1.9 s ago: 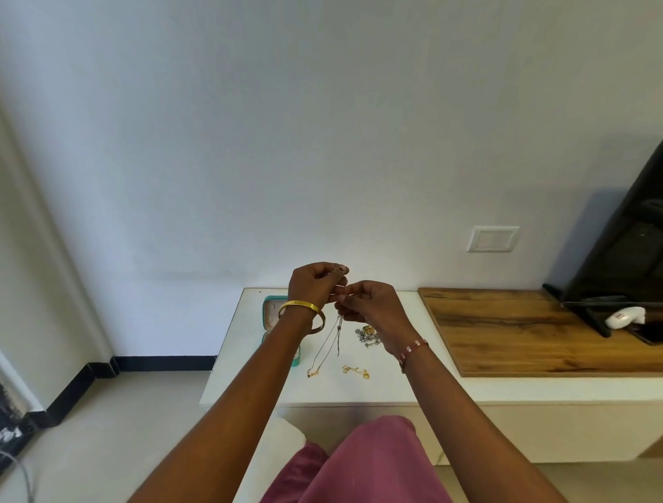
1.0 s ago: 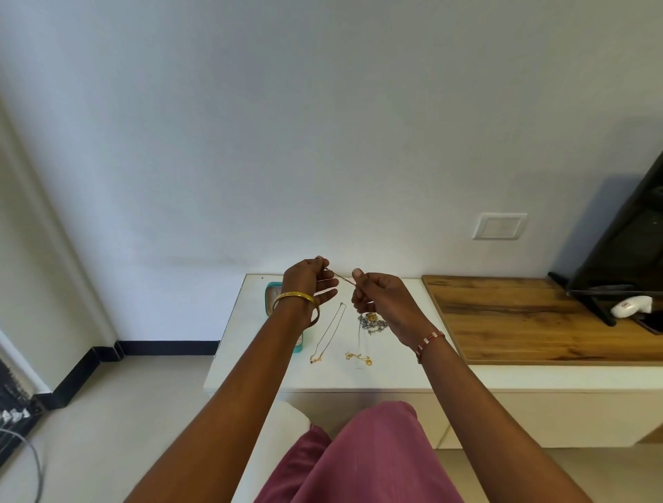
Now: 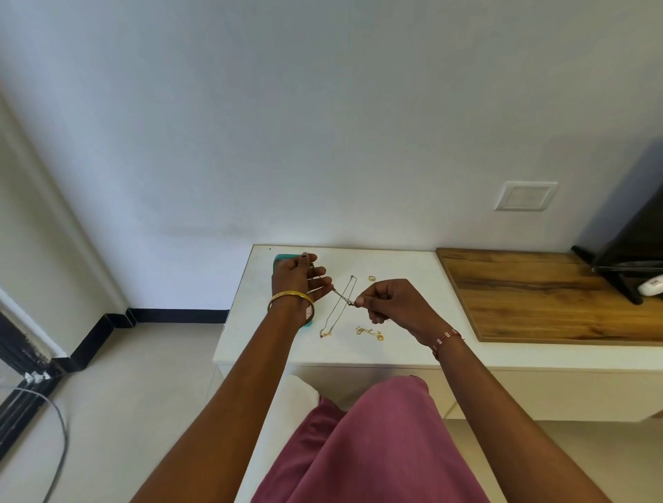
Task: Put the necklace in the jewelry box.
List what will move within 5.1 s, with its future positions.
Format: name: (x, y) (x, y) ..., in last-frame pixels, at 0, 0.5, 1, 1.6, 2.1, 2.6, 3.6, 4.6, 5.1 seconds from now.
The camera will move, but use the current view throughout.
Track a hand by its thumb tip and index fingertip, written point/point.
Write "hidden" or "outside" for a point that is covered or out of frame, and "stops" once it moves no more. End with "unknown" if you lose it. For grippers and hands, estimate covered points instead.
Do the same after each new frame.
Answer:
silver chain necklace with pendant: (346, 300) (344, 306) (343, 289) (360, 296) (350, 281) (358, 289) (350, 297) (338, 300) (336, 303)
left hand: (304, 255)/(317, 258) (304, 269)/(312, 269) (321, 289)/(324, 294) (348, 282)/(350, 305) (308, 289)/(309, 287) (320, 306)/(329, 307) (316, 337)/(314, 332) (320, 330)/(317, 327) (319, 332)/(312, 325)
right hand: (356, 300)/(356, 306) (361, 297)/(365, 304) (365, 262)/(368, 286) (359, 247)/(373, 270) (404, 245)/(418, 264) (392, 264)/(389, 234) (380, 254)/(376, 261) (357, 277)/(356, 277) (356, 278)/(356, 279)

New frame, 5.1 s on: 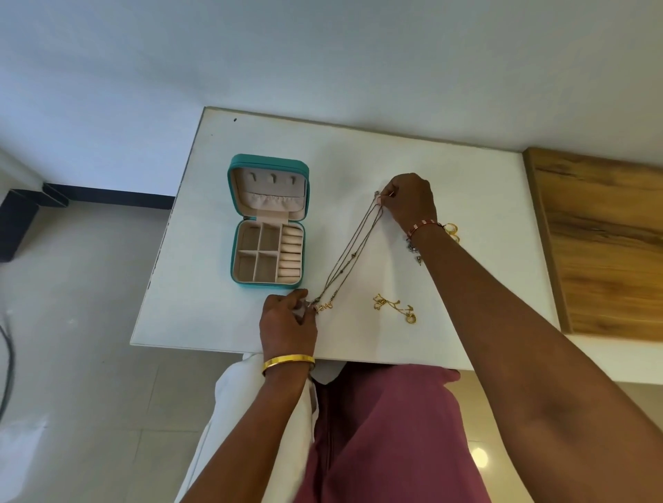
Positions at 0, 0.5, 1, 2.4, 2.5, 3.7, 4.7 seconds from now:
thin gold necklace with round pendant: (395, 306) (395, 306) hidden (493, 364) (493, 367) (423, 438) (430, 422)
left hand: (313, 303)/(301, 285) (334, 329)/(342, 320) (338, 329)/(349, 323) (397, 422)/(404, 389) (382, 417)/(389, 389) (327, 405)/(376, 391) (279, 380)/(310, 382)
right hand: (385, 198)/(384, 199) (399, 281)/(393, 282) (390, 316)/(385, 312) outside outside (542, 411)/(559, 495) (590, 422)/outside

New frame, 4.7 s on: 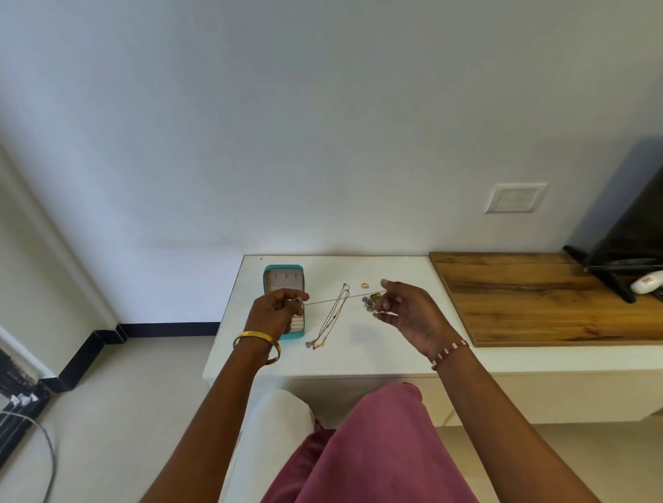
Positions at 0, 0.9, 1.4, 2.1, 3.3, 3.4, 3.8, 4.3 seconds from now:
thin gold necklace with round pendant: (342, 299) (354, 303) (348, 304) (340, 317) (338, 324) stops
left hand: (296, 300)/(306, 298) (310, 325)/(313, 312) (304, 328)/(304, 316) (310, 354)/(308, 346) (321, 354)/(321, 348) (317, 353)/(318, 347) (305, 347)/(307, 342) (300, 351)/(305, 346)
right hand: (378, 283)/(392, 302) (393, 275)/(382, 271) (384, 271)/(383, 273) (360, 286)/(361, 288) (352, 299)/(352, 299) (355, 298)/(354, 297) (349, 330)/(342, 329) (325, 357)/(323, 340)

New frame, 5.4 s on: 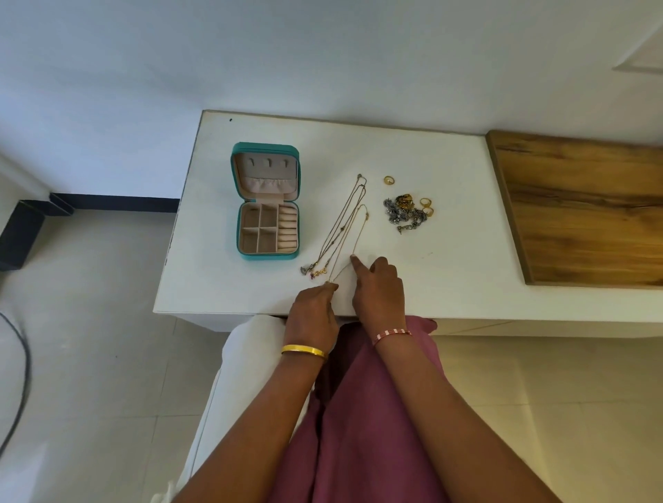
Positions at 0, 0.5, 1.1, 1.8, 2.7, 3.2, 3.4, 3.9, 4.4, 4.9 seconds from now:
thin gold necklace with round pendant: (349, 249) (351, 247) (350, 249) (399, 276) (377, 351) (398, 342) (415, 316) (418, 285) (391, 314) (385, 331)
left hand: (330, 302)/(333, 279) (325, 283)/(330, 268) (324, 279)/(326, 264) (327, 258)/(330, 235) (364, 271)/(386, 265) (391, 318)/(426, 344) (429, 324)/(455, 329) (423, 331)/(444, 355) (387, 316)/(431, 359) (392, 317)/(438, 351)
right hand: (368, 282)/(355, 256) (370, 209)/(374, 208) (376, 210)/(369, 211) (401, 206)/(398, 213) (407, 322)/(413, 355) (516, 242)/(489, 260) (527, 245)/(483, 244) (488, 272)/(474, 237) (435, 329)/(409, 329) (425, 360)/(415, 329)

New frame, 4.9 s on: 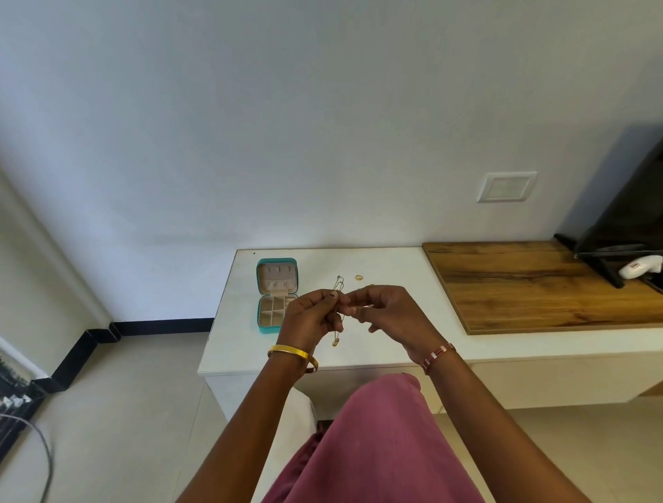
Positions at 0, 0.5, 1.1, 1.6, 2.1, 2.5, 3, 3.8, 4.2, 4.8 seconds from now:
thin gold necklace with round pendant: (338, 318) (340, 320) (356, 328) (352, 325) (335, 322) (340, 324) (344, 309) (335, 288) (327, 297) (297, 287)
left hand: (332, 295)/(347, 297) (327, 292)/(344, 296) (328, 300)/(340, 303) (341, 303)/(349, 304) (325, 291)/(330, 297) (330, 296)/(342, 308) (332, 296)/(341, 318) (311, 284)/(320, 288) (312, 292)/(322, 295) (279, 289)/(286, 291)
right hand: (345, 306)/(341, 298) (343, 307)/(339, 311) (354, 297)/(348, 306) (351, 297)/(345, 306) (338, 297)/(348, 321) (342, 297)/(336, 302) (349, 282)/(348, 289) (354, 281)/(352, 285) (339, 281)/(333, 283) (308, 272)/(305, 276)

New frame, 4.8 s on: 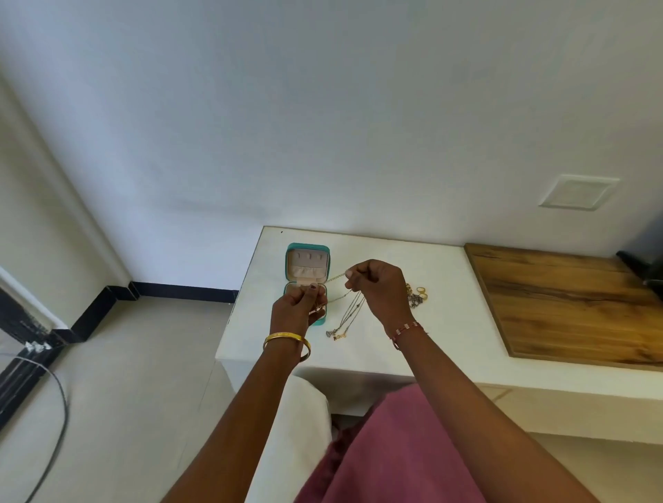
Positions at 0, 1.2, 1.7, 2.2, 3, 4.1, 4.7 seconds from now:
thin gold necklace with round pendant: (336, 287) (314, 264) stops
left hand: (315, 287)/(322, 289) (305, 268)/(307, 272) (307, 263)/(307, 266) (306, 264)/(303, 269) (308, 272)/(307, 274) (297, 271)/(299, 269) (279, 294)/(283, 289)
right hand: (350, 272)/(346, 276) (322, 255)/(323, 251) (320, 256)/(319, 249) (324, 259)/(322, 251) (320, 253)/(322, 247) (319, 254)/(320, 248) (335, 259)/(338, 251)

